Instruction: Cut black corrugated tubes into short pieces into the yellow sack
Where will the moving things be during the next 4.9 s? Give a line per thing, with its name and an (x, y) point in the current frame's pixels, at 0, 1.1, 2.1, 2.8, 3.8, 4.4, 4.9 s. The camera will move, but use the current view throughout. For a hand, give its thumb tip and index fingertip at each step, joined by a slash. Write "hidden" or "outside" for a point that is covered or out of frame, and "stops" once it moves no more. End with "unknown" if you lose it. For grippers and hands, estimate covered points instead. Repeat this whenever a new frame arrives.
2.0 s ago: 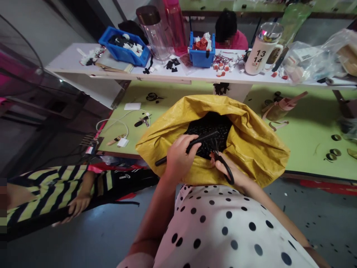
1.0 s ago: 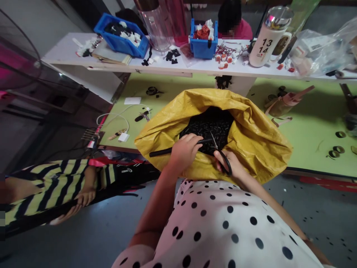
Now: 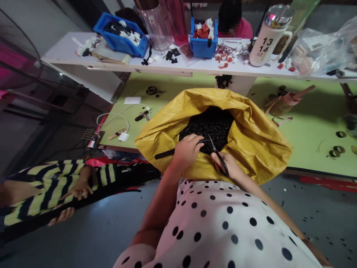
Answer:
black corrugated tube: (182, 148) (184, 148) (189, 147) (190, 145) (187, 146) (189, 146) (191, 145)
left hand: (202, 143)/(204, 140) (199, 145)/(202, 139) (194, 146)/(196, 143) (195, 145)/(196, 141) (195, 147)/(199, 144) (198, 145)/(200, 142) (199, 144)/(201, 141)

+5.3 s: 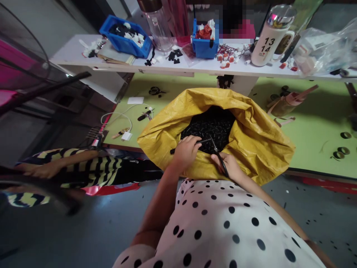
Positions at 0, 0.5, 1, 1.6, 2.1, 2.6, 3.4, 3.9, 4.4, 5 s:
black corrugated tube: (191, 145) (190, 144) (191, 145) (192, 145) (197, 141) (197, 146) (197, 141) (198, 146) (197, 144) (201, 144)
left hand: (199, 143)/(201, 140) (198, 140)/(200, 137) (202, 143)/(203, 141) (190, 148)/(192, 144) (194, 144)/(196, 140) (196, 148)/(199, 144) (195, 144)/(197, 141) (199, 147)/(202, 143) (198, 146)/(200, 143) (202, 146)/(204, 143)

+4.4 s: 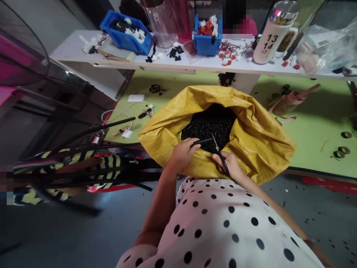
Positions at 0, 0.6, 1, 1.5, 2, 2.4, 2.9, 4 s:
left hand: (198, 144)/(200, 141) (202, 144)/(205, 141) (202, 144)/(205, 140) (196, 144)/(198, 139) (194, 141)/(195, 136) (199, 144)/(202, 140) (197, 144)/(201, 139) (200, 141)/(202, 137)
right hand: (212, 155)/(220, 165) (211, 154)/(216, 162) (212, 153)/(217, 164) (213, 152)/(221, 165) (215, 154)/(220, 165) (213, 151)/(218, 163) (211, 154)/(219, 167) (208, 156)/(214, 160)

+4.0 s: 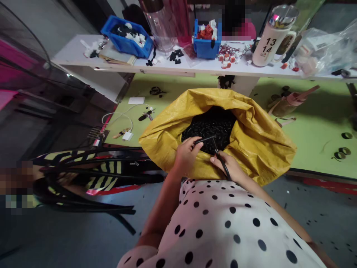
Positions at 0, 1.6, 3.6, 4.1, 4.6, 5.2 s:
yellow woven sack: (218, 136) (218, 136) (218, 136) (233, 134) (224, 134) (224, 134)
black-handled scissors: (219, 157) (219, 158) (233, 156) (233, 159) (241, 160) (259, 157)
black corrugated tube: hidden hidden hidden (166, 168) (183, 166) (199, 164)
left hand: (200, 143)/(202, 139) (203, 142)/(201, 138) (137, 188)/(130, 193) (197, 164)/(195, 163) unknown
right hand: (209, 158)/(215, 162) (209, 160)/(215, 164) (225, 154)/(228, 166) (225, 159)/(228, 171) (235, 157)/(232, 169) (253, 153)/(246, 161)

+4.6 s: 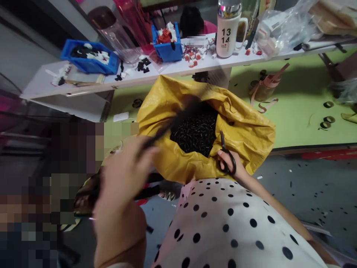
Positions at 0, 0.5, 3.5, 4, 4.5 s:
yellow woven sack: (205, 130) (205, 130) (209, 142) stops
black-handled scissors: (225, 151) (240, 144) hidden (250, 145) (227, 147)
black corrugated tube: (168, 170) (185, 165) (195, 176) (153, 166) (158, 181)
right hand: (218, 149)/(220, 161) (233, 142)/(230, 151) unknown

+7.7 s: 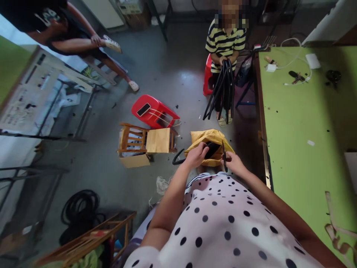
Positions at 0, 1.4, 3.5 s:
black-handled scissors: (225, 156) (219, 169) (210, 165)
black corrugated tube: (185, 153) (185, 174) (181, 169)
left hand: (207, 148)/(207, 148) (204, 163)/(205, 163) (196, 161)/(196, 161)
right hand: (219, 161)/(222, 159) (210, 167)/(217, 172) (203, 164)/(207, 169)

